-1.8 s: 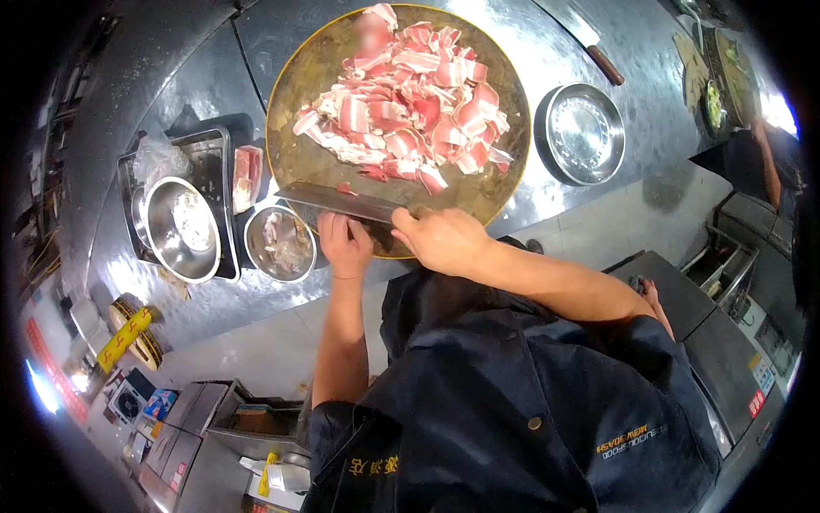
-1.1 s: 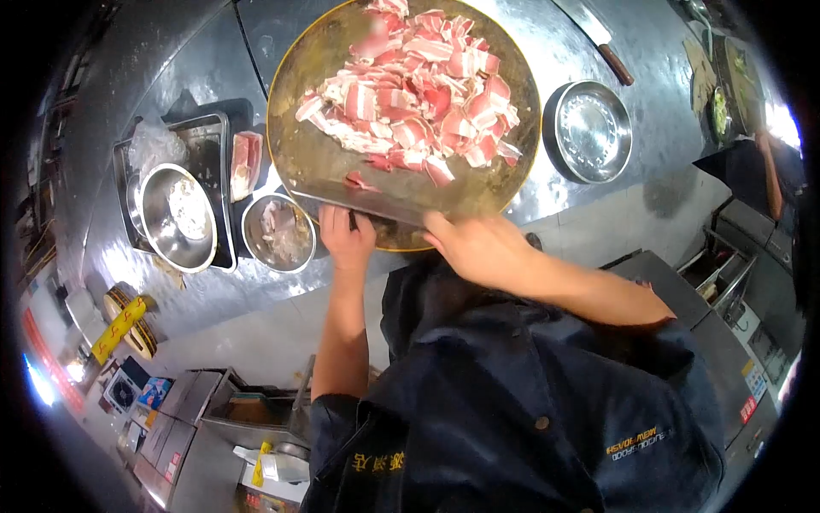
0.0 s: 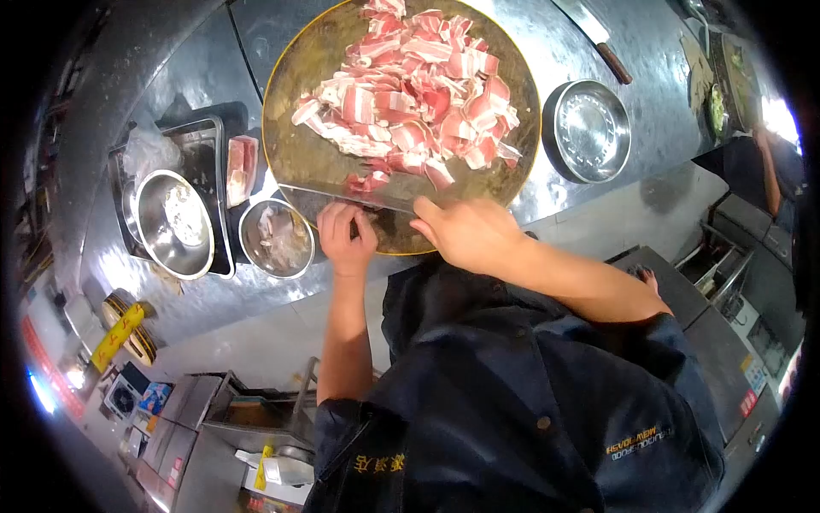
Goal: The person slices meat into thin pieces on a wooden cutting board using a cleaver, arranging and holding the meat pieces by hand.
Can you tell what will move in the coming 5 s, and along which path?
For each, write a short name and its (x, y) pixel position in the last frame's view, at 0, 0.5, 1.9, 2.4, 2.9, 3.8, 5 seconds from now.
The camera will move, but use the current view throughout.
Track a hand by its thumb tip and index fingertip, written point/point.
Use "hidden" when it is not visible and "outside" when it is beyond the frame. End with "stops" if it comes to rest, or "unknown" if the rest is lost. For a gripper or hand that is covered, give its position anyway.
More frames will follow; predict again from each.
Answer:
steel cleaver: (352, 198) (347, 206) (351, 206) (365, 211) (370, 215) (369, 208) (360, 188)
right hand: (416, 226)/(434, 212) (412, 239)/(427, 226) (419, 242)/(439, 229) (431, 248)/(450, 236) (437, 249)/(452, 235) (443, 240)/(457, 225) (423, 216)/(428, 199)

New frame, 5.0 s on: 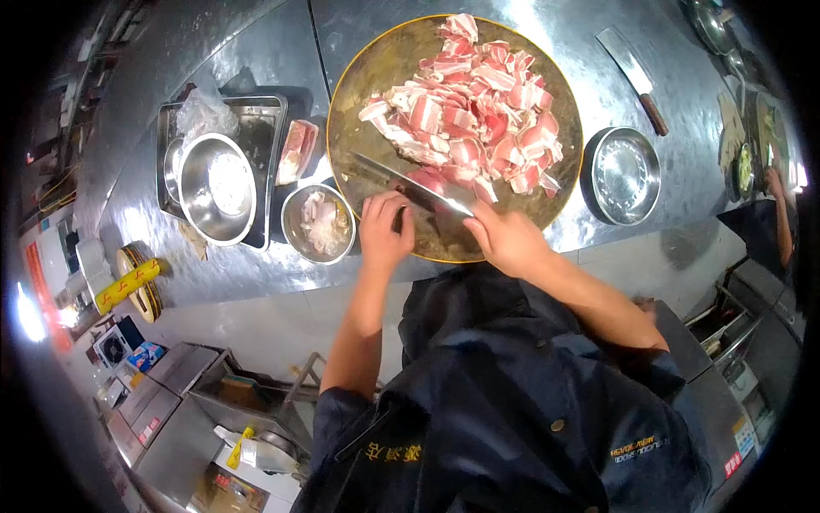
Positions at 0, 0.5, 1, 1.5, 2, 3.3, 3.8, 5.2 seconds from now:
steel cleaver: (416, 189) (435, 224) (455, 185) (448, 167) (446, 204) (386, 189) (387, 186) (380, 182)
pork belly block with pale skin: (296, 151) (286, 141) (278, 132) (367, 216) (413, 208) hidden hidden hidden
left hand: (406, 209)/(404, 201) (320, 143)/(312, 130) (265, 124)/(273, 111) (356, 205)/(375, 177) (412, 219)/(410, 206) (405, 216)/(402, 206) (405, 218)/(404, 207) (401, 222)/(396, 215)
right hand: (469, 224)/(475, 211) (484, 248)/(495, 240) (500, 223)/(510, 217) (507, 206)/(523, 193) (500, 244)/(510, 239) (449, 226)/(458, 219) (444, 221)/(451, 214) (426, 211)/(432, 199)

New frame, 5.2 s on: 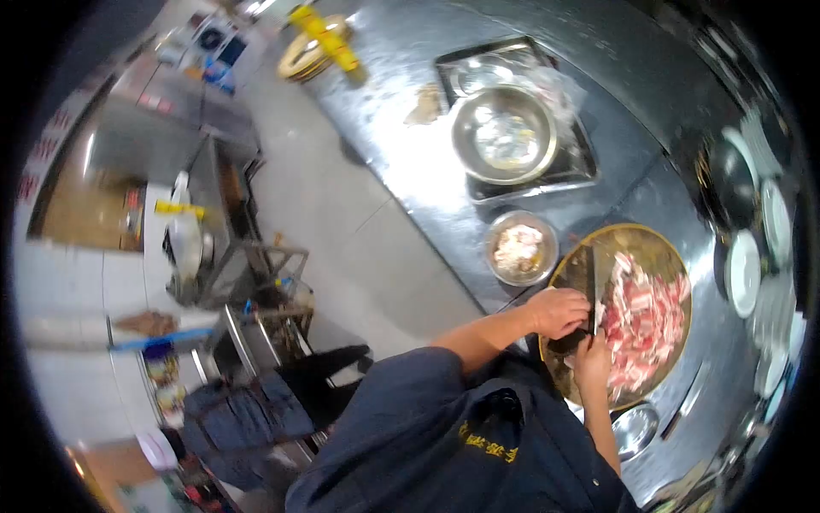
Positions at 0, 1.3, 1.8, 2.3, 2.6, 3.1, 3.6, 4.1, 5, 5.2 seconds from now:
steel cleaver: (591, 295) (586, 327) (585, 333) (570, 347) (577, 350) (569, 376) (604, 337) (595, 353) (587, 345) (592, 309)
pork belly block with pale skin: hidden (552, 323) (541, 333) (538, 339) (537, 347) (515, 338) (577, 342) hidden hidden hidden
left hand: (578, 325)/(581, 320) (549, 339)/(543, 314) (534, 347)/(531, 326) (533, 349)/(533, 330) (522, 356)/(532, 334) (514, 350)/(506, 328) (558, 345)/(579, 331) (569, 338)/(577, 334) (571, 343)/(579, 335) (567, 341)/(572, 333)
right hand: (588, 336)/(594, 335) (587, 370)/(601, 352) (596, 369)/(605, 346) (588, 397)/(592, 392) (590, 390)/(595, 384) (592, 417)/(598, 410) (604, 377)/(613, 374) (596, 406)/(601, 399) (587, 396)/(592, 393) (587, 358)/(592, 354)

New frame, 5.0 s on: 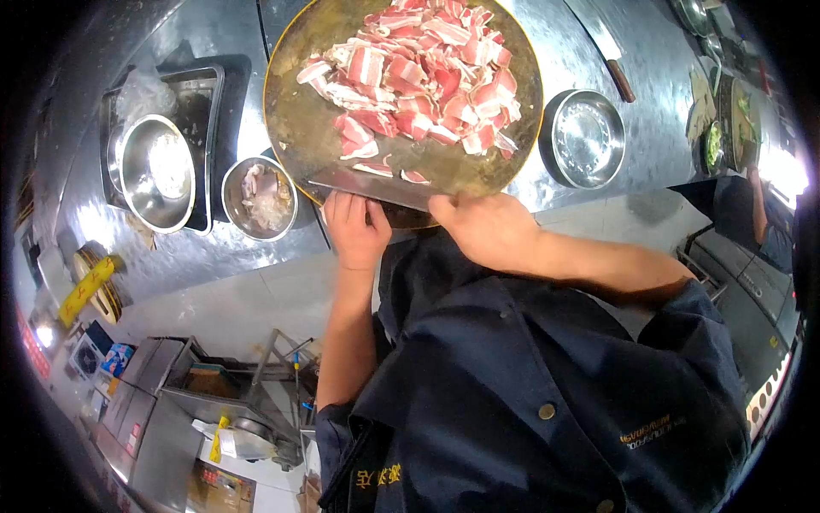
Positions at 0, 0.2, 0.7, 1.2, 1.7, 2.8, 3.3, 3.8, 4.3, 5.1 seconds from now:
steel cleaver: (374, 189) (319, 172) (326, 171) (333, 175) (318, 167) (333, 177) (359, 189) (355, 186) (324, 177) (353, 192)
left hand: (372, 198)/(366, 183) (372, 198)/(364, 188) (369, 191)/(366, 186) (368, 194)/(363, 189) (368, 193)/(362, 184) (364, 197)/(359, 190) (368, 199)/(360, 194) stops
right hand: (454, 219)/(456, 207) (392, 200)/(393, 185) (405, 184)/(398, 170) (413, 207)/(414, 191) (384, 193)/(385, 177) (411, 203)/(412, 190) (442, 221)/(439, 203) (436, 219)/(432, 203) (403, 205)/(402, 188) (430, 227)/(429, 212)

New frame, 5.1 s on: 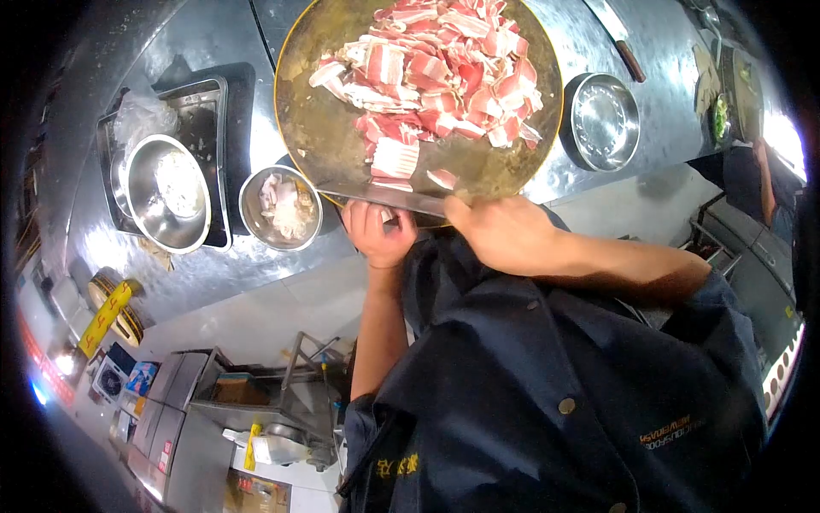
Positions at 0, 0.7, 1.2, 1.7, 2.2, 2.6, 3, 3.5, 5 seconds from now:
steel cleaver: (387, 198) (365, 191) (389, 204) (377, 203) (387, 203) (390, 200) (359, 193) (398, 208) (386, 210)
right hand: (470, 227)/(467, 212) (444, 216)/(441, 203) (474, 234)/(472, 218) (464, 233)/(458, 217) (470, 235)/(469, 221) (461, 227)/(463, 214) (436, 224)/(437, 210) (471, 233)/(473, 222) (474, 240)/(469, 226)

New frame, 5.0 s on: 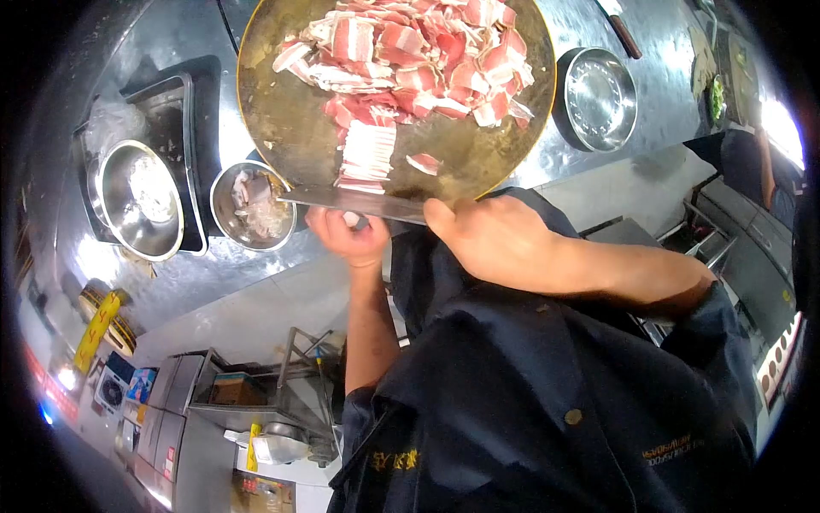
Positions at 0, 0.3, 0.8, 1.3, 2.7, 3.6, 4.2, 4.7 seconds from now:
steel cleaver: (359, 203) (346, 200) (313, 186) (478, 192) (532, 162) (411, 205) (427, 189) (492, 173)
pork belly block with pale skin: (351, 219) (353, 220) (353, 213) (266, 176) hidden (297, 124) stops
row of thin pork slices: (368, 154) (368, 154) (368, 154) (368, 154) (416, 35) (360, 127) stops
left hand: (368, 201)/(348, 191) (370, 198)/(351, 196) (368, 198)/(349, 199) (306, 173)/(267, 160) (432, 62)/(386, 25) (353, 199)/(328, 188) (351, 204)/(330, 175) (331, 176)/(322, 176)
right hand: (461, 232)/(455, 217) (443, 227)/(441, 214) (390, 207)/(387, 191) (539, 221)/(539, 203) (569, 203)/(577, 193) (481, 231)/(480, 211) (482, 228)/(494, 218) (528, 219)/(539, 211)

